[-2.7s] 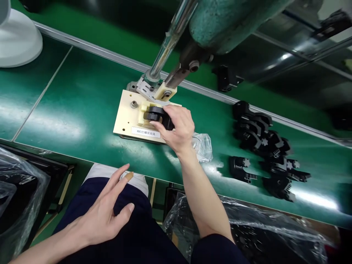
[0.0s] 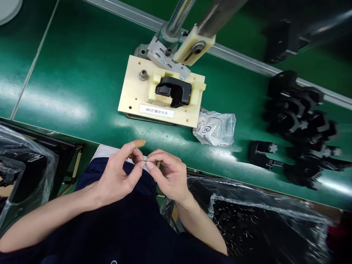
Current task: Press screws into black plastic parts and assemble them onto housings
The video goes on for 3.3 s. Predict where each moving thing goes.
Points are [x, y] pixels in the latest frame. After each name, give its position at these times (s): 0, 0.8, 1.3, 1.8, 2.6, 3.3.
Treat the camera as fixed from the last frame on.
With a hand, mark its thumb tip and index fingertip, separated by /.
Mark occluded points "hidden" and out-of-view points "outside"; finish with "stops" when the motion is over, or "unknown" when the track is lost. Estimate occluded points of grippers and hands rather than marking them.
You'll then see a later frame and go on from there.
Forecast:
small metal screw: [146, 161] [172, 73] [179, 64] [181, 64] stops
left hand: [143, 160]/[147, 143] [161, 57]/[172, 47] [173, 68]/[198, 28] [174, 67]/[200, 24] [171, 68]/[201, 18] [172, 64]/[208, 16]
right hand: [148, 160]/[147, 162] [165, 79]/[168, 72] [182, 66]/[172, 62] [189, 60]/[178, 69] stops

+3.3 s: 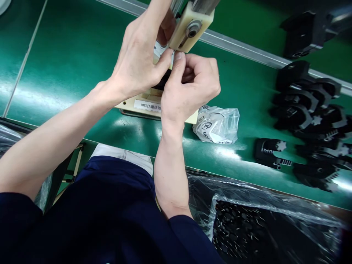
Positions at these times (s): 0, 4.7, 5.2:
left hand: [163, 53]/outside outside/[308, 240] [126, 144]/[137, 136]

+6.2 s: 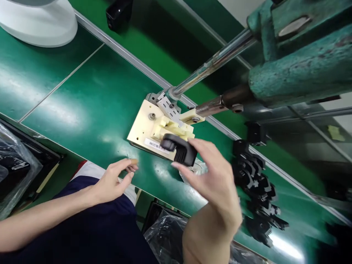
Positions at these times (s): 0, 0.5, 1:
black plastic housing assembly: [180, 150] [145, 187] [145, 201]
left hand: [133, 171]/[140, 162] [134, 180]/[140, 161] [141, 202]/[148, 166]
right hand: [172, 159]/[182, 139] [147, 189]/[143, 194] [144, 200]/[154, 189]

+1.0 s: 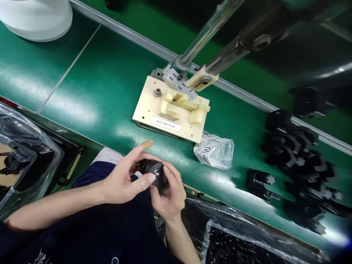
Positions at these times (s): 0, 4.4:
left hand: [149, 174]/[153, 141] [111, 174]/[113, 176]
right hand: [155, 177]/[164, 163] [145, 220]/[137, 213]

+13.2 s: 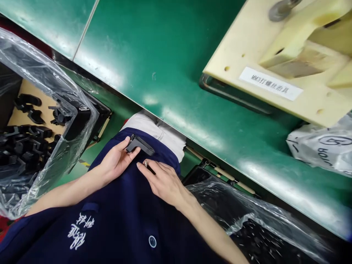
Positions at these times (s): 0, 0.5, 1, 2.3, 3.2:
black plastic housing: [140, 144] [143, 146] [146, 149] outside outside
small black plastic insert: [149, 166] [147, 162] [159, 159] hidden outside
left hand: [129, 136]/[130, 135] [134, 139]/[137, 139] [136, 141]/[142, 142] [169, 149]/[171, 153] [164, 82]/[163, 74]
right hand: [149, 170]/[136, 161] [148, 163]/[143, 154] [148, 156]/[158, 144] outside unknown

